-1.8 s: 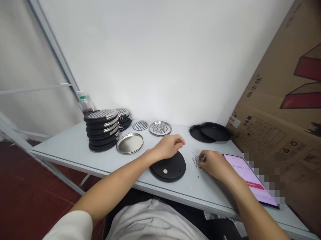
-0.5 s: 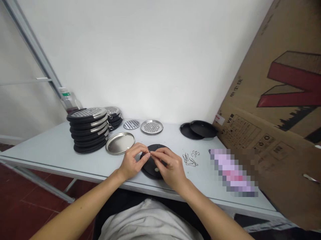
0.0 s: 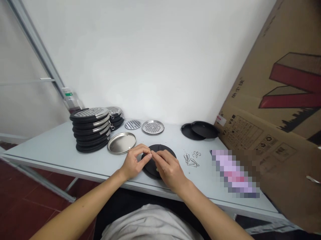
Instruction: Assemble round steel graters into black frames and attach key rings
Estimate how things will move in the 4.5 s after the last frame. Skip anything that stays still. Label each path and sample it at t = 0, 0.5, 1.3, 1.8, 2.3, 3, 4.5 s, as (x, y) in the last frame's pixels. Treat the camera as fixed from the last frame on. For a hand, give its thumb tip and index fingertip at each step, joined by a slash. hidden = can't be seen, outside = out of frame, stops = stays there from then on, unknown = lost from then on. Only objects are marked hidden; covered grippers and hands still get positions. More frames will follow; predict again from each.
metal key ring clip: (151, 153) (159, 151) (160, 154) (160, 154) (159, 154) (159, 156) (159, 158)
left hand: (151, 155)/(152, 157) (153, 153)/(157, 148) (156, 158)/(162, 153) (157, 160)/(162, 154) (153, 153)/(157, 150) (157, 158)/(158, 156) (156, 160)/(161, 159)
right hand: (157, 160)/(148, 153) (165, 154)/(160, 152) (164, 156)/(159, 153) (163, 156)/(158, 155) (163, 157)/(159, 155) (163, 157)/(157, 157) (162, 160)/(154, 157)

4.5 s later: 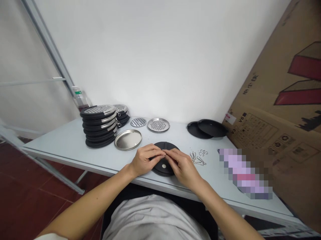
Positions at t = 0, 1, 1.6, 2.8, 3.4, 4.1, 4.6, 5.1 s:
metal key ring clip: (165, 155) (166, 155) (165, 152) (168, 149) (167, 140) stops
left hand: (162, 156)/(167, 155) (163, 157)/(168, 153) (161, 152)/(166, 147) (163, 148)/(166, 147) (163, 140)/(167, 139) (160, 141)/(166, 140) (163, 145)/(168, 144) (163, 145)/(169, 143)
right hand: (168, 156)/(160, 153) (169, 155)/(163, 160) (168, 154)/(164, 154) (170, 152)/(168, 146) (171, 142)/(167, 140) (171, 143)/(164, 141) (170, 144)/(164, 144) (171, 145)/(167, 145)

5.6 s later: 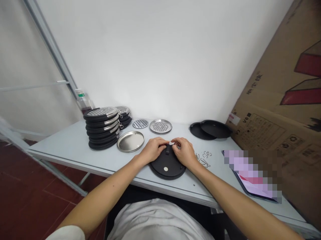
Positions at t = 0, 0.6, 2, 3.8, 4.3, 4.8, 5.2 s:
round steel grater in black frame: (168, 163) (167, 166) (168, 155) (100, 108) stops
shiny round steel tray: (131, 141) (131, 141) (131, 141) (131, 141) (131, 140) (128, 131) (139, 124)
left hand: (165, 146)/(172, 143) (171, 197)/(173, 165) (157, 155)/(158, 154) (85, 103)/(84, 107) (142, 144)/(140, 142) (134, 132)/(134, 133) (142, 128)/(143, 128)
right hand: (175, 145)/(171, 143) (177, 149)/(174, 151) (176, 141)/(174, 146) (176, 142)/(175, 147) (171, 154)/(170, 151) (169, 157)/(167, 154) (176, 147)/(172, 143)

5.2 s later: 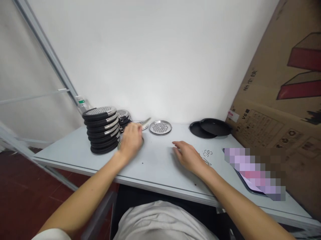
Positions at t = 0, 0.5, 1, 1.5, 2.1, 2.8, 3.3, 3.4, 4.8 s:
shiny round steel tray: (138, 127) (169, 161) (172, 163) (171, 162) (171, 162) (171, 162) (171, 162) (171, 162) (167, 162)
thin perforated steel disc: (140, 126) (140, 126) (140, 126) (140, 126) (142, 126) (141, 124) (166, 151) (167, 156) (166, 161)
left hand: (141, 130)/(142, 131) (173, 174)/(174, 174) (141, 152)/(140, 154) (139, 156)/(138, 158) (148, 132)/(144, 126) (145, 124)/(141, 123) (169, 162)/(167, 151) (170, 167)/(169, 155) (162, 169)/(163, 147)
right hand: (176, 148)/(172, 144) (183, 151)/(177, 149) (185, 152)/(178, 150) (182, 152)/(179, 148) (174, 178)/(175, 152) (174, 181)/(175, 153) (175, 180)/(181, 144) (175, 180)/(182, 144) (175, 177)/(177, 148)

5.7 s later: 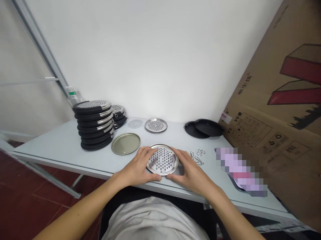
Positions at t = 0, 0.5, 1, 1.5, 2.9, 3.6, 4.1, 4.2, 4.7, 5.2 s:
rimmed perforated steel grater lid: (156, 125) (156, 125) (156, 125) (156, 125) (156, 125) (156, 124) (168, 128) (174, 138) (167, 149) (163, 155)
left hand: (160, 181)/(160, 150) (160, 180)/(159, 150) (161, 178)/(156, 147) (162, 176)/(159, 150) (156, 139)/(154, 131) (156, 128)/(151, 127) (153, 129)/(152, 130) (154, 135)/(153, 137) (153, 151)/(149, 154) (152, 151)/(144, 160)
right hand: (170, 174)/(170, 147) (170, 176)/(170, 148) (170, 174)/(171, 151) (171, 173)/(172, 154) (172, 173)/(171, 155) (171, 173)/(172, 153) (187, 152)/(197, 135) (190, 151)/(196, 136) (184, 152)/(185, 143) (175, 154)/(176, 149)

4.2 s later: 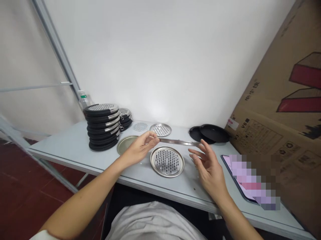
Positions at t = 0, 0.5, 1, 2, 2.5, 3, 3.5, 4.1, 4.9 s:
rimmed perforated steel grater lid: (179, 142) (171, 153) (167, 158) stops
left hand: (159, 139)/(158, 140) (157, 153)/(153, 157) (156, 154)/(148, 163) (159, 176)/(158, 150) (158, 170)/(159, 151) (159, 169)/(160, 151) (159, 172)/(159, 151) (159, 176)/(158, 150) (159, 176)/(160, 152)
right hand: (194, 156)/(201, 141) (188, 156)/(189, 148) (179, 159)/(180, 153) (175, 176)/(177, 156) stops

